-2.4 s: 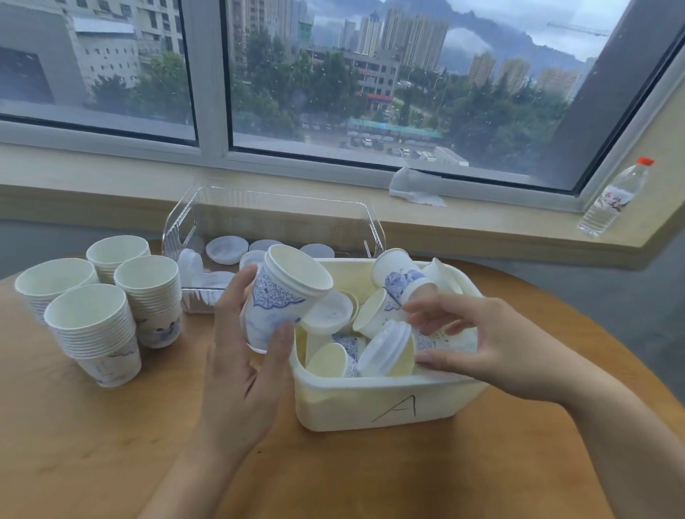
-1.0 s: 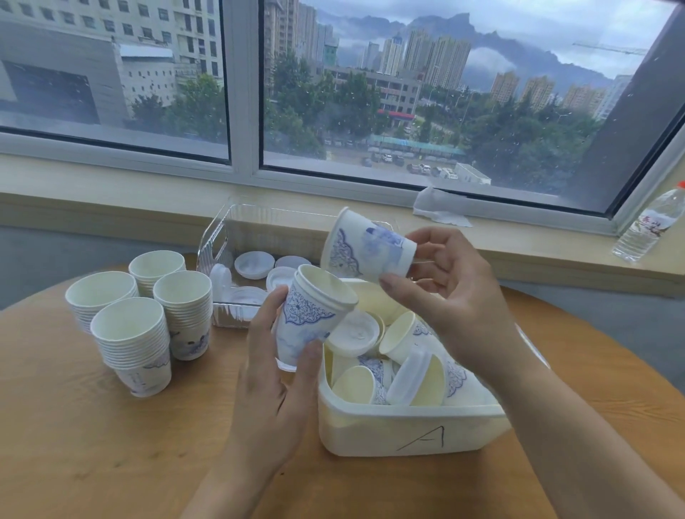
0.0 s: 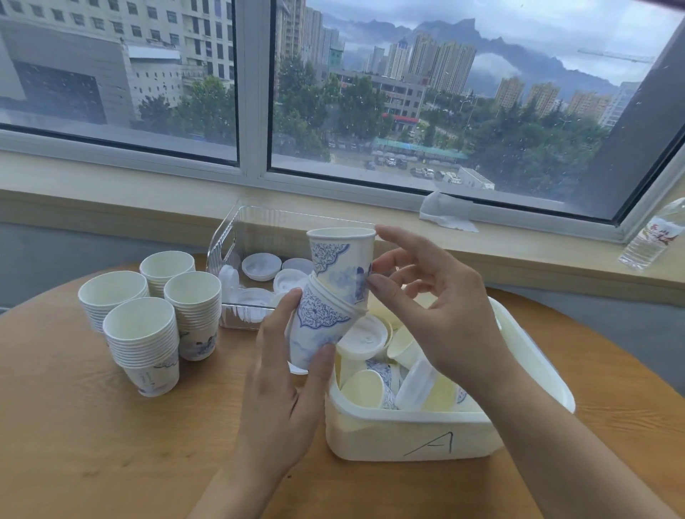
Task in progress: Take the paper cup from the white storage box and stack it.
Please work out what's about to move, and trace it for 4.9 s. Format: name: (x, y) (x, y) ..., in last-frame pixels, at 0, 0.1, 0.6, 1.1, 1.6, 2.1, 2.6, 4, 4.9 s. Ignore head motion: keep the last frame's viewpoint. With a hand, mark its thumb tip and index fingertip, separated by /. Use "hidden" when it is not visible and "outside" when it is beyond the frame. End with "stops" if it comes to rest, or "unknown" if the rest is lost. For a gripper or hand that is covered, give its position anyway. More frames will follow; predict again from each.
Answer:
blue-patterned paper cup: (342, 262) (346, 263) (348, 263) (344, 277) hidden hidden hidden hidden hidden
blue-patterned paper cup: (486, 313) (486, 313) (486, 313) (486, 313) (486, 313) (463, 320) (382, 249) hidden hidden
blue-patterned paper cup: (405, 347) (405, 347) (405, 347) (405, 347) (405, 347) (405, 347) (405, 347) (413, 343) (410, 263)
right hand: (373, 277)/(378, 230) (384, 277)/(384, 238) (383, 273)/(386, 252) (387, 300)/(378, 281) (440, 310)/(431, 289) (484, 312)/(482, 299) (425, 252)/(433, 238) (420, 346)/(405, 308) (433, 280)/(436, 278)

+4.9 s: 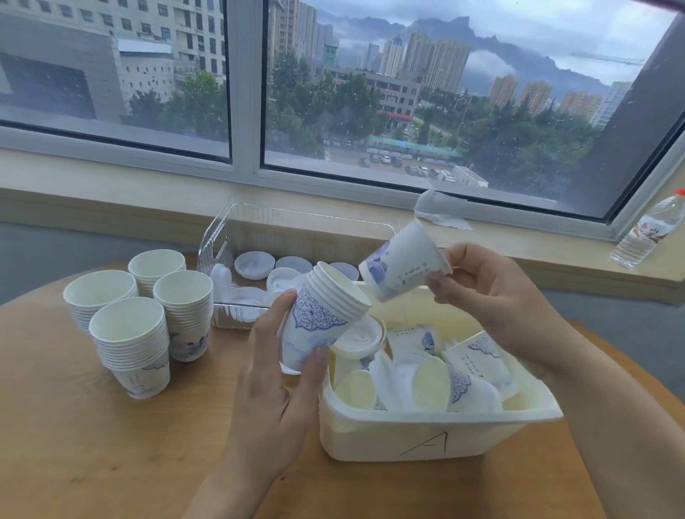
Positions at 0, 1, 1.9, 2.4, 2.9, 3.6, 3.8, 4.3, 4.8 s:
blue-patterned paper cup: (455, 388) (455, 388) (454, 387) (447, 362) (391, 243) (351, 264) (343, 266) hidden hidden
right hand: (428, 279)/(431, 277) (364, 286)/(360, 262) (453, 402)/(429, 352) (428, 357)/(419, 312) (403, 231)/(410, 215) (355, 279)/(357, 246) (363, 273)/(349, 260) (377, 305)/(371, 265) (460, 384)/(447, 328)

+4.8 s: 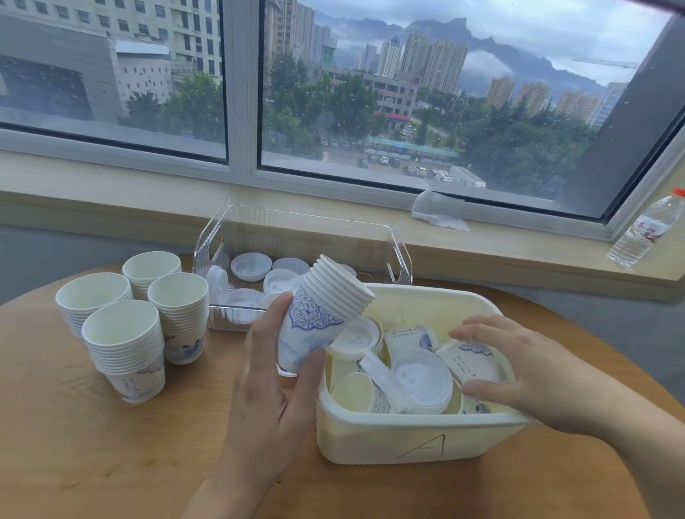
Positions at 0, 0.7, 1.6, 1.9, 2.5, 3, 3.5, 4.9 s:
blue-patterned paper cup: (471, 364) (467, 365) (360, 244) (317, 258) hidden hidden hidden hidden
blue-patterned paper cup: (411, 341) (411, 341) (411, 341) (411, 341) (411, 341) (411, 341) (411, 348) (329, 226)
left hand: (311, 352)/(288, 297) (311, 351)/(287, 297) (313, 351)/(289, 296) (317, 353)/(282, 291) (324, 359)/(276, 286) (326, 358)/(284, 288) stops
right hand: (458, 385)/(444, 329) (444, 372)/(439, 314) (385, 253)/(395, 230) (338, 287)/(348, 245) (342, 295)/(331, 259) (414, 347)/(406, 313) (414, 352)/(413, 317) (369, 274)/(376, 243)

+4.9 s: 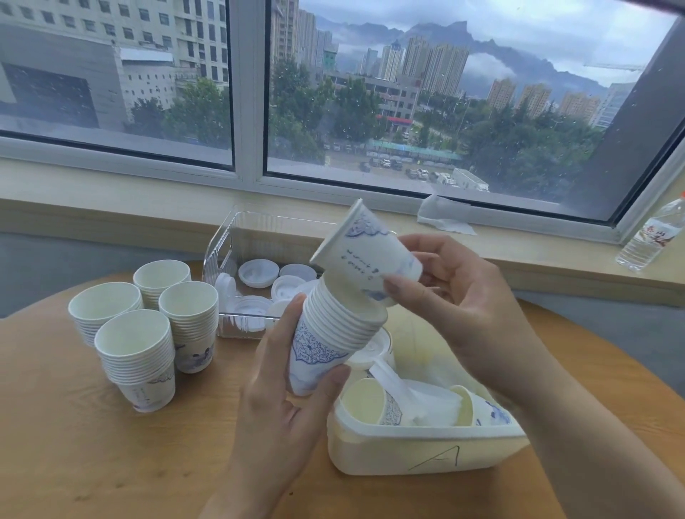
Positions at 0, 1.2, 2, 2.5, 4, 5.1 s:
stack of blue-patterned paper cups: (332, 334) (328, 325) (329, 328) (331, 329) (334, 338) (309, 320)
blue-patterned paper cup: (367, 254) (353, 292) hidden hidden hidden hidden
blue-patterned paper cup: (371, 403) (371, 403) (371, 403) (372, 404) (391, 281) hidden
white plastic cup lid: (430, 401) (430, 401) (427, 351) hidden (427, 365) (427, 365)
left hand: (340, 370)/(300, 298) (337, 366)/(294, 296) (339, 367)/(292, 297) (339, 367)/(291, 296) (345, 375)/(303, 305) (317, 357)/(277, 303)
right hand: (384, 285)/(389, 253) (395, 312)/(380, 292) (420, 346)/(409, 318) (390, 399)/(374, 388) (438, 292)/(431, 291) (398, 297)/(385, 274)

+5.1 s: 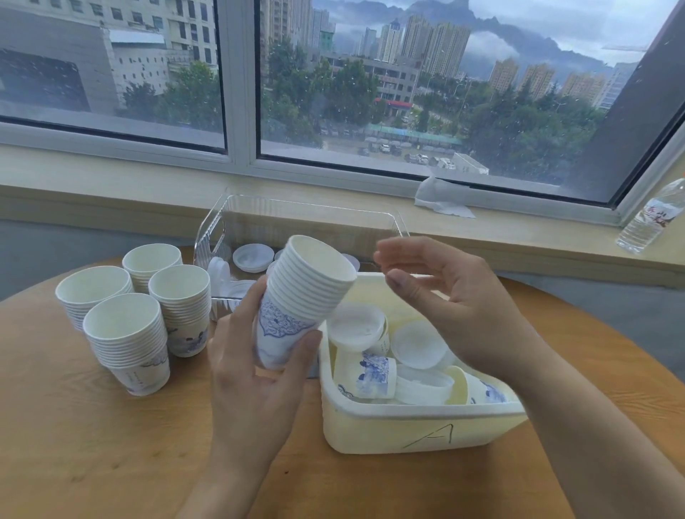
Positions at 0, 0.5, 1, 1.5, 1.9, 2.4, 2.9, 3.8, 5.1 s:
blue-patterned paper cup: (366, 376) (366, 376) (367, 376) (380, 354) (421, 252) (342, 221) (341, 226) hidden hidden
blue-patterned paper cup: (476, 390) (476, 390) (476, 390) (476, 390) (476, 390) (476, 390) (476, 390) (476, 390) (434, 313)
left hand: (308, 338)/(267, 284) (305, 334)/(270, 289) (306, 335)/(269, 287) (308, 336)/(271, 287) (318, 343)/(273, 286) (323, 341)/(278, 286) (319, 339)/(271, 283) (316, 340)/(273, 284) (313, 337)/(274, 285)
right hand: (391, 276)/(378, 253) (385, 376)/(381, 350) (377, 390)/(375, 353) (404, 340)/(387, 329) (448, 271)/(437, 256) (362, 273)/(378, 214) (363, 262)/(380, 193) (384, 285)/(379, 248) (454, 319)/(454, 318)

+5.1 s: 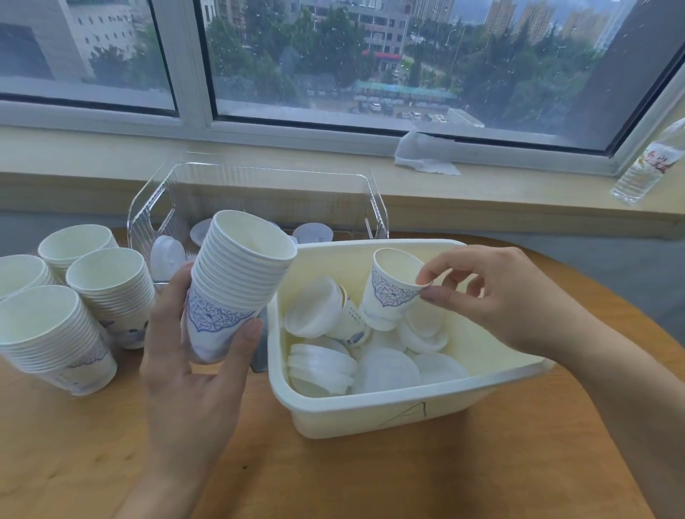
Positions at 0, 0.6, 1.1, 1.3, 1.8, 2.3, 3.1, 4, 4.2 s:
stack of blue-patterned paper cups: (233, 286) (244, 287) (246, 284) (246, 284) (244, 284) (245, 285) (244, 283) (247, 288) (252, 288)
blue-patterned paper cup: (391, 289) (267, 171) (248, 235) hidden hidden hidden hidden hidden hidden
blue-patterned paper cup: (345, 321) (345, 321) (345, 321) (345, 321) (345, 321) (357, 326) (343, 330) (334, 188) (295, 194)
left hand: (250, 325)/(192, 268) (256, 328)/(203, 269) (257, 330)/(205, 266) (258, 328)/(206, 267) (258, 328)/(206, 267) (253, 328)/(200, 269) (253, 326)/(202, 266) (259, 331)/(211, 267) (257, 331)/(208, 268)
right hand: (422, 292)/(423, 291) (383, 207)/(376, 198) (303, 236)/(300, 214) (293, 248)/(292, 219) (350, 304)/(333, 292) (344, 335)/(334, 292) (335, 341)/(332, 302) (347, 183)/(343, 144) (303, 210)/(306, 159)

